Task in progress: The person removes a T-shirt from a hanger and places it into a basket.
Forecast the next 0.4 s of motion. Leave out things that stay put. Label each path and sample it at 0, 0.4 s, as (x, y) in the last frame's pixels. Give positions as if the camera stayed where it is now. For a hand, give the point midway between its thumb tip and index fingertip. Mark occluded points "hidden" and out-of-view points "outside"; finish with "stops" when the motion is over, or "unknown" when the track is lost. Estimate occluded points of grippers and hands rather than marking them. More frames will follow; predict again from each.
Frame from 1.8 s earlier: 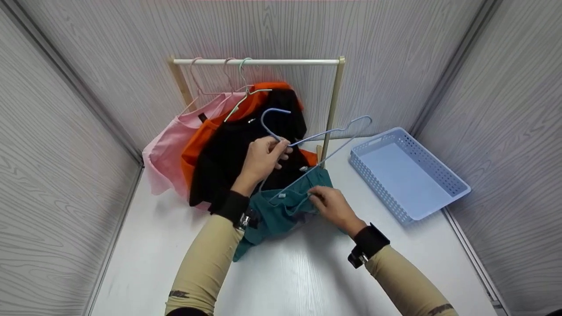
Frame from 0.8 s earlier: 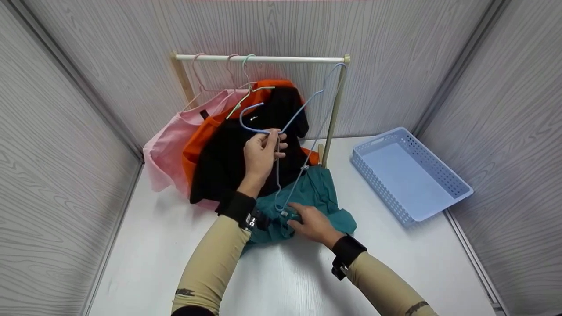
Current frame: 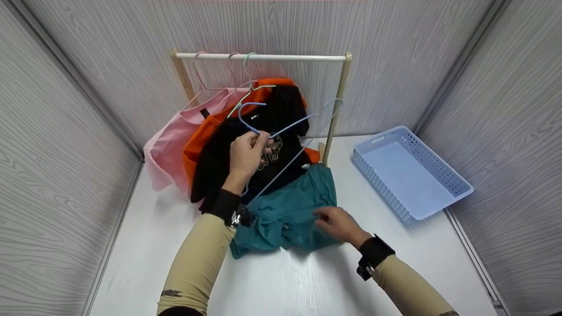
right hand: (311, 214) (339, 210)

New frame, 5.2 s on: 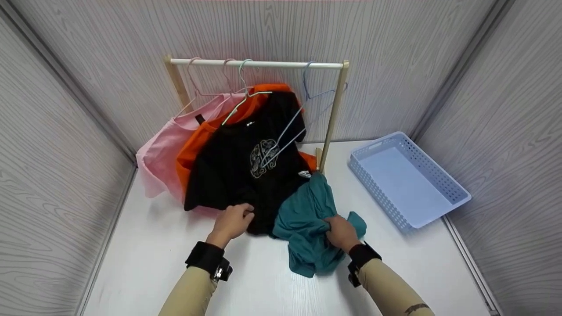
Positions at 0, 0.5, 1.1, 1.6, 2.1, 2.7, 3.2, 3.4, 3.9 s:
teal T-shirt: (314, 225) (331, 203) (396, 148) (403, 186) (406, 186) (410, 192) stops
left hand: (250, 208) (251, 205) (251, 206) (251, 212) (251, 214) (233, 173) (211, 135) (215, 135) (219, 131)
right hand: (322, 224) (349, 180) (420, 121) (422, 162) (404, 186) (354, 193) (341, 210) stops

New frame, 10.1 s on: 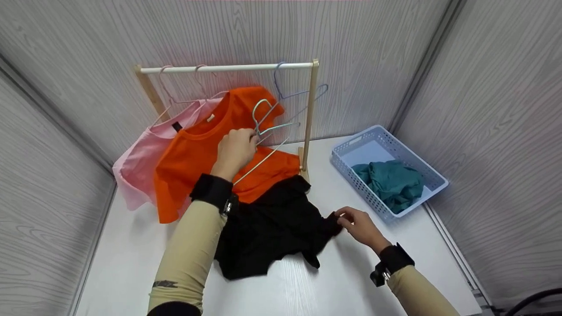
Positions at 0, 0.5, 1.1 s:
mint green hanger: (263, 142) (280, 101) (285, 106)
left hand: (255, 135) (268, 96) (277, 102)
right hand: (333, 213) (345, 216) (337, 216)

